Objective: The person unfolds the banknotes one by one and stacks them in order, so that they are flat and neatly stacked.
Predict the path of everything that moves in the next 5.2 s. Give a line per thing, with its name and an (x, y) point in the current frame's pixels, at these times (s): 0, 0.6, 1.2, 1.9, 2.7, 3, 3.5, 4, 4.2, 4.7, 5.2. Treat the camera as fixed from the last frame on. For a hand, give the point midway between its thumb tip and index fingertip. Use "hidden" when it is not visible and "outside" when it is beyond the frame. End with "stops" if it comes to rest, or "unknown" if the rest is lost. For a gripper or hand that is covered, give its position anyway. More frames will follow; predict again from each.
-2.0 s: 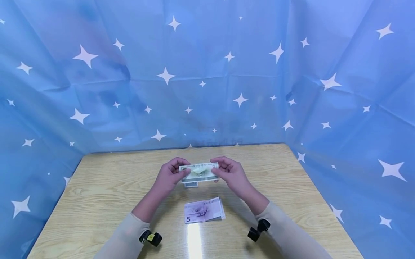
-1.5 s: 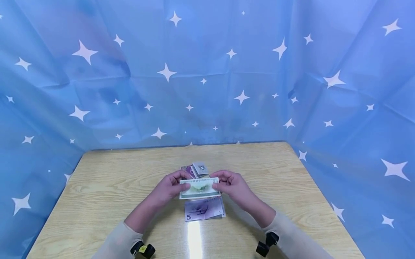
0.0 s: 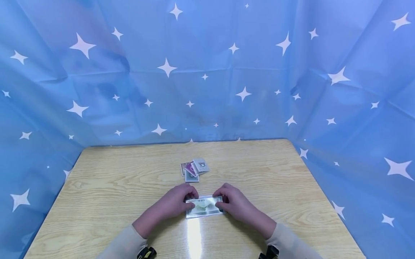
left hand: (201, 203) (201, 203) (200, 197) (198, 173) (206, 165) (205, 166) (205, 167) (206, 166) (205, 165) (204, 160) (206, 161)
right hand: (219, 201) (219, 201) (220, 196) (220, 176) (212, 165) stops

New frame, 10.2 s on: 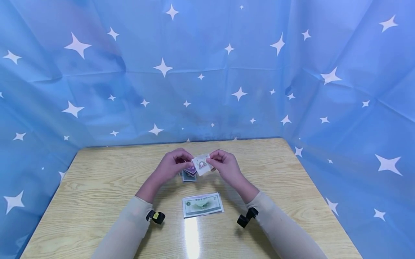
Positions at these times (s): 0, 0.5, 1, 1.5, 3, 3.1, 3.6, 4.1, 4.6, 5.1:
pale beige banknote: (202, 165) (202, 164) (197, 168) (197, 170) (201, 198) (201, 199) (203, 204) stops
left hand: (199, 162) (199, 163) (201, 163) (202, 166) (197, 196) (196, 197) (196, 201) stops
right hand: (213, 159) (214, 159) (214, 160) (215, 163) (222, 195) (222, 196) (222, 200) stops

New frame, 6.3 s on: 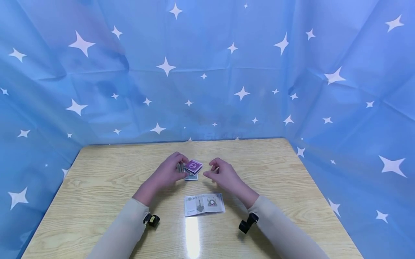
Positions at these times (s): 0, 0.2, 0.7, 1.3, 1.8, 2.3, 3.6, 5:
magenta banknote: (193, 166) (193, 166) (194, 166) (195, 167) (194, 166) (196, 165) (199, 170) (200, 180)
left hand: (193, 170) (196, 166) (198, 165) (200, 167) (200, 167) (201, 166) (205, 171) (201, 177)
right hand: (212, 170) (208, 166) (205, 165) (204, 166) (204, 163) (206, 161) (213, 165) (218, 173)

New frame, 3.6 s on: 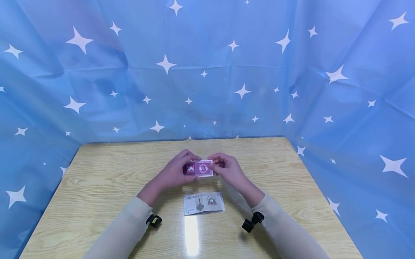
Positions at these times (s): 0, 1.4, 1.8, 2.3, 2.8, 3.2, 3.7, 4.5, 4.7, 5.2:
magenta banknote: (199, 168) (200, 179) (201, 190) (204, 200) stops
left hand: (204, 170) (201, 175) (202, 186) (203, 196) (203, 199) (201, 199) (199, 199) (197, 199) (198, 199) (195, 193)
right hand: (213, 163) (218, 172) (219, 184) (221, 193) (220, 198) (219, 197) (219, 198) (221, 197) (221, 196) (220, 192)

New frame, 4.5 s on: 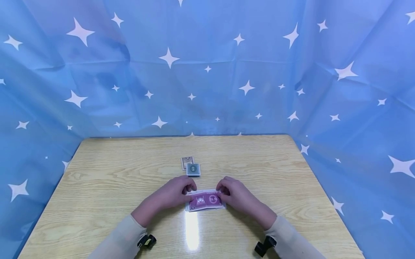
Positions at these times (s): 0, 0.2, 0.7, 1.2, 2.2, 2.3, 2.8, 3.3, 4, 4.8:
left hand: (199, 196) (199, 196) (197, 190) (194, 173) (196, 170) (196, 171) (196, 171) (196, 172) (195, 172) (197, 168)
right hand: (222, 194) (223, 193) (222, 189) (212, 177) (200, 170) stops

